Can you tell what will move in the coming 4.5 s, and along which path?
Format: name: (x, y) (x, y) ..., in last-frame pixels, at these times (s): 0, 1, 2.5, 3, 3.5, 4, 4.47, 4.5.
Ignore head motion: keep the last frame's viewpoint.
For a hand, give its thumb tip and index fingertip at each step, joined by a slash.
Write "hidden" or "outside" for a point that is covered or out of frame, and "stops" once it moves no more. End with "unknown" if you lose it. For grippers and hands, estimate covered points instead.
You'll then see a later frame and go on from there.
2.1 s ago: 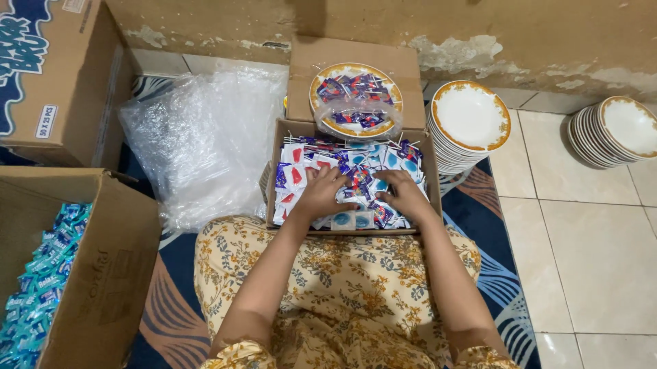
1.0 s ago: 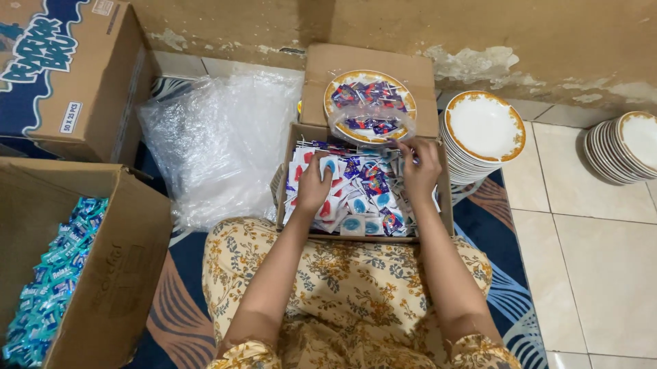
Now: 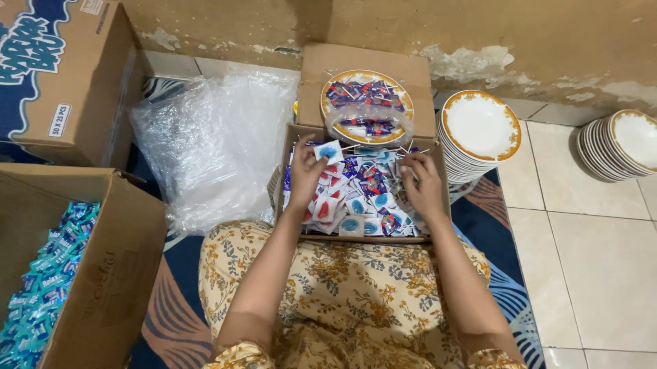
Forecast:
left hand: (326, 160)/(313, 136) (363, 157)/(376, 130) (340, 178)/(340, 176) (337, 173)/(339, 168) (355, 146)/(366, 137) (357, 152)/(361, 129) (348, 190)/(356, 182) (349, 191)/(356, 183)
right hand: (404, 168)/(399, 163) (398, 188)/(393, 174) (351, 137)/(355, 126) (401, 158)/(398, 157) (405, 182)/(409, 168) (404, 183)/(412, 169) (397, 185)/(402, 171) (398, 186)/(401, 172)

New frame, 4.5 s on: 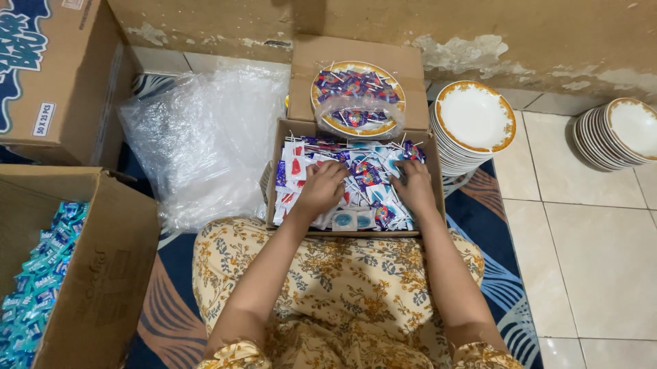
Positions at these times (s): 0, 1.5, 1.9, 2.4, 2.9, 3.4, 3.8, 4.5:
white and blue wrapped lollipop: hidden hidden (323, 167) (319, 168) (317, 166) (315, 165) (315, 165) (333, 141)
left hand: (341, 186)/(348, 178) (347, 198)/(355, 183) (319, 171)/(321, 160) (316, 170)/(315, 156) (314, 169)/(314, 153) (313, 168)/(311, 151) (313, 169)/(313, 155) (326, 140)/(333, 139)
right hand: (390, 180)/(393, 165) (371, 142)/(366, 131) (375, 191)/(371, 173) (379, 129)/(384, 124) (372, 169)/(372, 160) (380, 165)/(373, 156) (362, 133)/(361, 127) (392, 161)/(395, 152)

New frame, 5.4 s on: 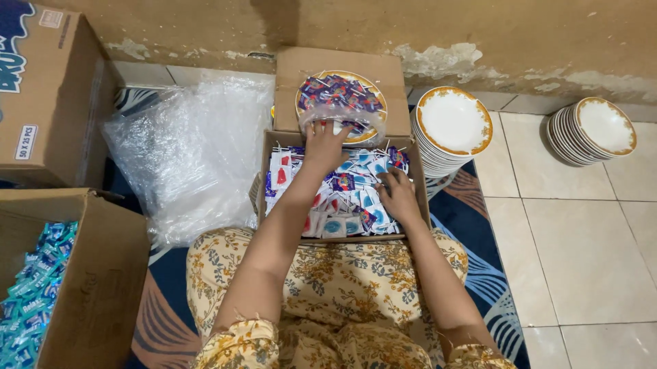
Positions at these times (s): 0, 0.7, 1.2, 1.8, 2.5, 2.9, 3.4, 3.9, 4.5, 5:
purple wrapped lollipop: hidden (381, 172) (361, 160) (351, 136) (337, 128) (341, 128) hidden hidden hidden hidden
purple wrapped lollipop: hidden hidden hidden hidden hidden hidden (325, 151) (348, 130) hidden hidden
left hand: (346, 156)/(348, 129) (345, 185)/(352, 175) (348, 191)/(355, 184) (305, 177)/(306, 171) (302, 182)/(312, 176) (303, 179)/(313, 175) (322, 154)/(326, 151) (353, 152)/(354, 134) (351, 190)/(361, 173) (341, 180)/(337, 174)
right hand: (377, 185)/(377, 176) (386, 179)/(387, 174) (377, 163)/(372, 155) (333, 150)/(345, 138) (343, 144)/(336, 134) (335, 144)/(337, 127) (381, 171)/(378, 168) (392, 185)/(391, 172) (383, 186)/(385, 178) (400, 168)/(404, 168)

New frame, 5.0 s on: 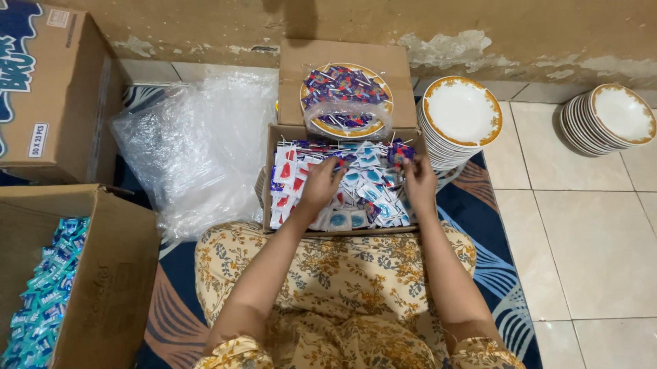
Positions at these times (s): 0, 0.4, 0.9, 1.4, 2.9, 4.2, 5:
purple wrapped lollipop: (400, 156) (368, 132) (353, 126) hidden hidden hidden hidden
left hand: (344, 172)/(341, 167) (305, 174)/(311, 166) (304, 175)/(312, 168) (309, 168)/(311, 155) (355, 130)/(351, 117) (310, 126)/(309, 114) (304, 138)/(302, 126)
right hand: (404, 160)/(408, 159) (362, 142)/(374, 125) (343, 135)/(356, 123) (383, 167)/(385, 160) (377, 171)/(376, 168) (384, 127)/(385, 116) (395, 140)/(401, 136)

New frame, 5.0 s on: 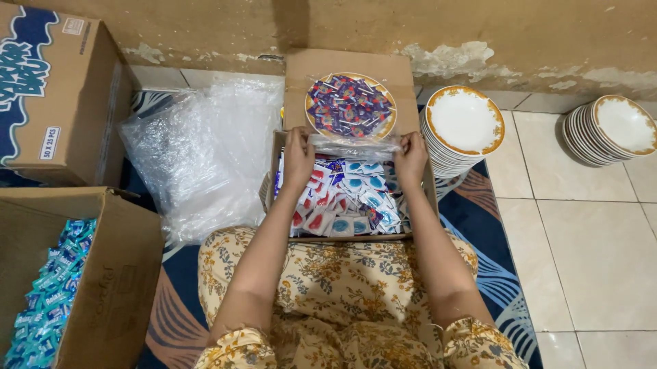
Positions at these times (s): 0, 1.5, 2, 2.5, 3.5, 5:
clear plastic bag: (352, 127) (353, 136) (353, 133) (352, 138) (352, 141) (354, 154)
left hand: (309, 145)/(308, 133) (304, 153)/(313, 143) (320, 153)/(318, 146) (311, 164)/(311, 158) (321, 178)/(320, 164) (318, 203)/(327, 191)
right hand: (399, 148)/(405, 145) (383, 169)/(390, 158) (389, 163)/(389, 155) (403, 159)/(407, 156) (386, 188)/(390, 174) (406, 192)/(399, 188)

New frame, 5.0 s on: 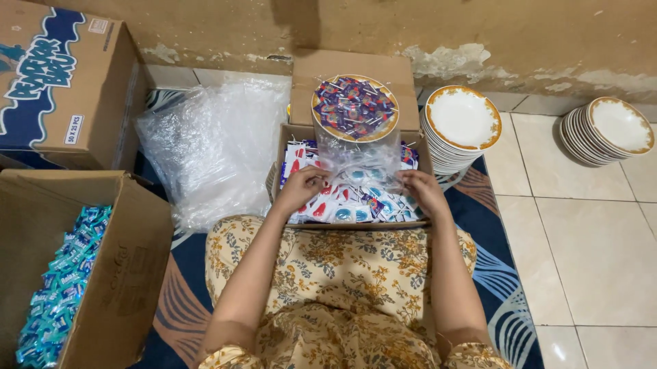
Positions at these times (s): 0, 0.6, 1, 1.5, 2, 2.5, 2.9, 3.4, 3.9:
gold-rimmed plate of purple lollipops: (355, 109) (355, 109) (355, 109) (355, 109) (355, 107) (362, 121) (382, 165) (388, 162) (403, 156)
clear plastic bag: (356, 140) (356, 144) (355, 145) (354, 145) (354, 144) (360, 154) (379, 178) (384, 173) (391, 167)
left hand: (322, 187)/(330, 175) (312, 180)/(310, 179) (312, 190)/(313, 185) (310, 188)/(308, 190) (326, 114)/(325, 125) (327, 127)/(333, 126) (347, 170)/(355, 171) (356, 173)/(359, 163) (339, 190)/(345, 181)
right hand: (405, 178)/(398, 175) (404, 178)/(406, 176) (403, 188)/(404, 184) (384, 199)/(383, 195) (380, 203)/(381, 199) (381, 201)/(384, 200) (397, 186)/(395, 183) (447, 167)/(418, 161) (438, 178)/(437, 172)

